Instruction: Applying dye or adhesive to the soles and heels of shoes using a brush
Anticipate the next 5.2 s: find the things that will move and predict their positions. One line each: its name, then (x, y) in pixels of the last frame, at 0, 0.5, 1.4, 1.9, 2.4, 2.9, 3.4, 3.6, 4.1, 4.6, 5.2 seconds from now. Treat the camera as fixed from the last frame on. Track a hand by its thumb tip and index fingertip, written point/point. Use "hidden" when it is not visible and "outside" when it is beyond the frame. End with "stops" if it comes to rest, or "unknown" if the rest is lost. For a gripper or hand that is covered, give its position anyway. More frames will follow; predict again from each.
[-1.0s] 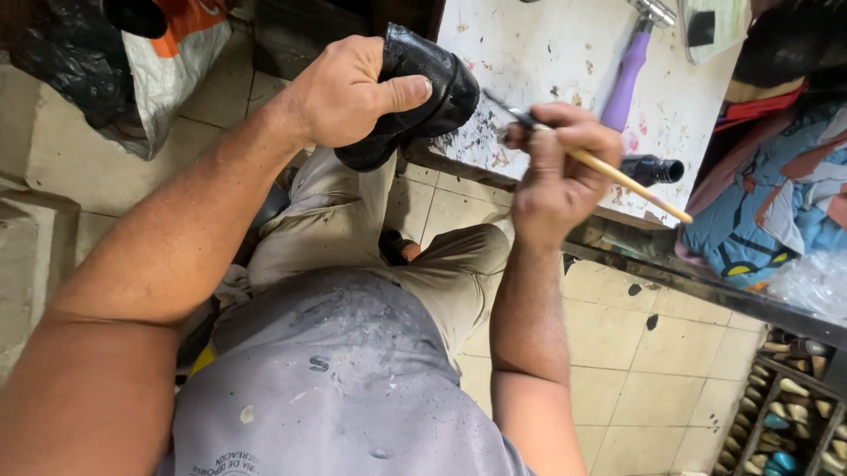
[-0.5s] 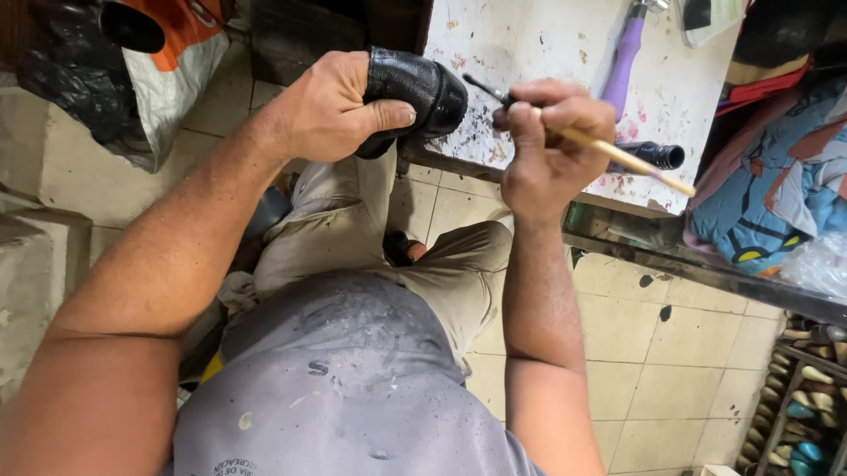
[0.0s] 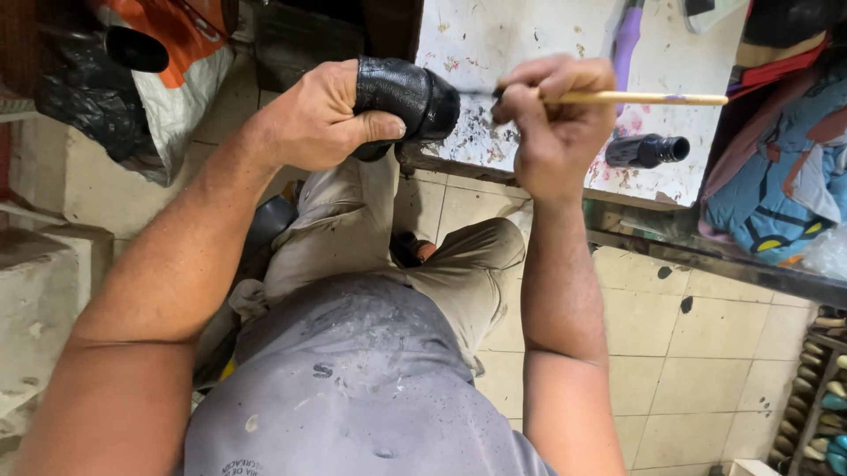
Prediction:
black leather shoe: (401, 100) (397, 108) (388, 102) (389, 100) (404, 113) (387, 133) (377, 132) (380, 129) (381, 130) stops
wooden-handled paintbrush: (592, 97) (598, 119) (584, 117) (580, 134) (571, 177) (596, 133) (578, 148) (565, 157) (538, 173) (529, 214) (535, 179)
left hand: (406, 123)/(418, 113) (402, 165)/(418, 144) (363, 164)/(392, 183) (371, 169)/(399, 181) (408, 160)/(415, 138) (420, 80)/(417, 92) (420, 58)/(406, 81) (421, 53)/(417, 76) (421, 49)/(415, 72) (418, 45)/(405, 64) (422, 49)/(404, 68)
right hand: (504, 99)/(532, 107) (516, 122)/(542, 129) (503, 137)/(529, 144) (491, 137)/(522, 142) (487, 182)/(508, 192) (518, 117)/(542, 134) (481, 138)/(500, 149) (488, 137)/(507, 151) (470, 155)/(489, 165) (480, 177)/(480, 182) (498, 137)/(501, 154)

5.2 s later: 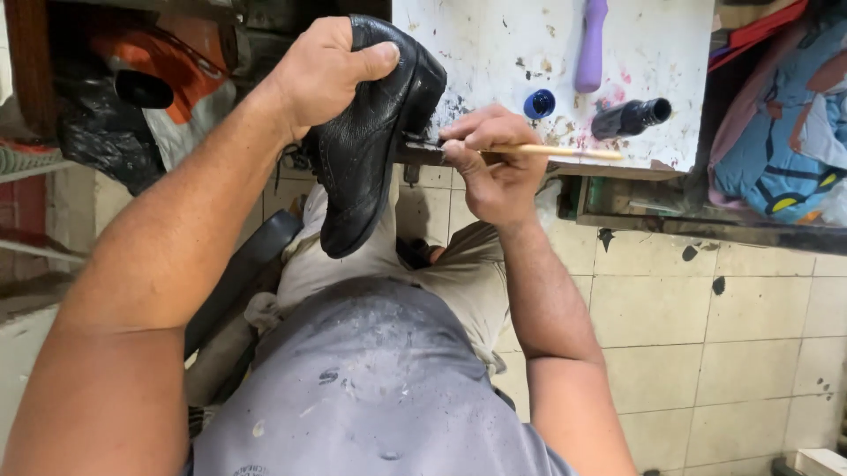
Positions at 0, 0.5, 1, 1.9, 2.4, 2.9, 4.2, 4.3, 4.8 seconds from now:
black leather shoe: (369, 132) (366, 135) (368, 134) (370, 127) (374, 125) (380, 104) (363, 115) (365, 113) (363, 101)
wooden-handled paintbrush: (516, 148) (547, 101) (510, 148) (548, 127) (563, 93) (544, 144) (542, 110) (528, 85) outside
left hand: (397, 45)/(383, 64) (397, 49)/(394, 71) (398, 49)/(396, 57) (400, 51)/(392, 57) (400, 73)/(407, 83) (381, 97)/(391, 110) (386, 218)/(345, 201) (383, 221)/(367, 195) (377, 217)/(367, 197)
right hand: (475, 113)/(480, 129) (471, 93)/(485, 108) (439, 150)/(452, 166) (500, 95)/(505, 105) (502, 88)/(510, 111) (487, 117)/(506, 123) (469, 103)/(488, 110) (457, 100)/(477, 104) outside/(437, 13)

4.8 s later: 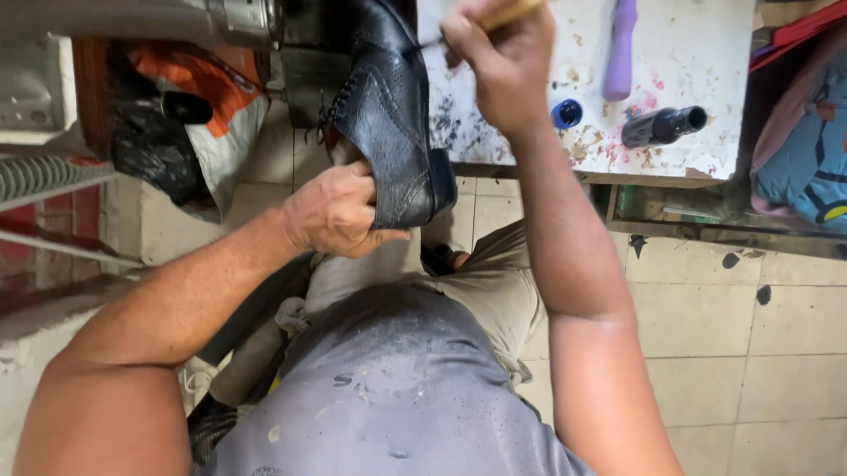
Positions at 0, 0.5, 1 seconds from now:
black leather shoe: (392, 122) (387, 138) (414, 123)
wooden-handled paintbrush: (503, 16) (570, 174) (530, 227)
left hand: (405, 234)/(395, 213) (411, 230)/(403, 207) (406, 171)/(425, 138)
right hand: (454, 21)/(465, 37) (497, 174)/(517, 186) (481, 223)/(494, 232)

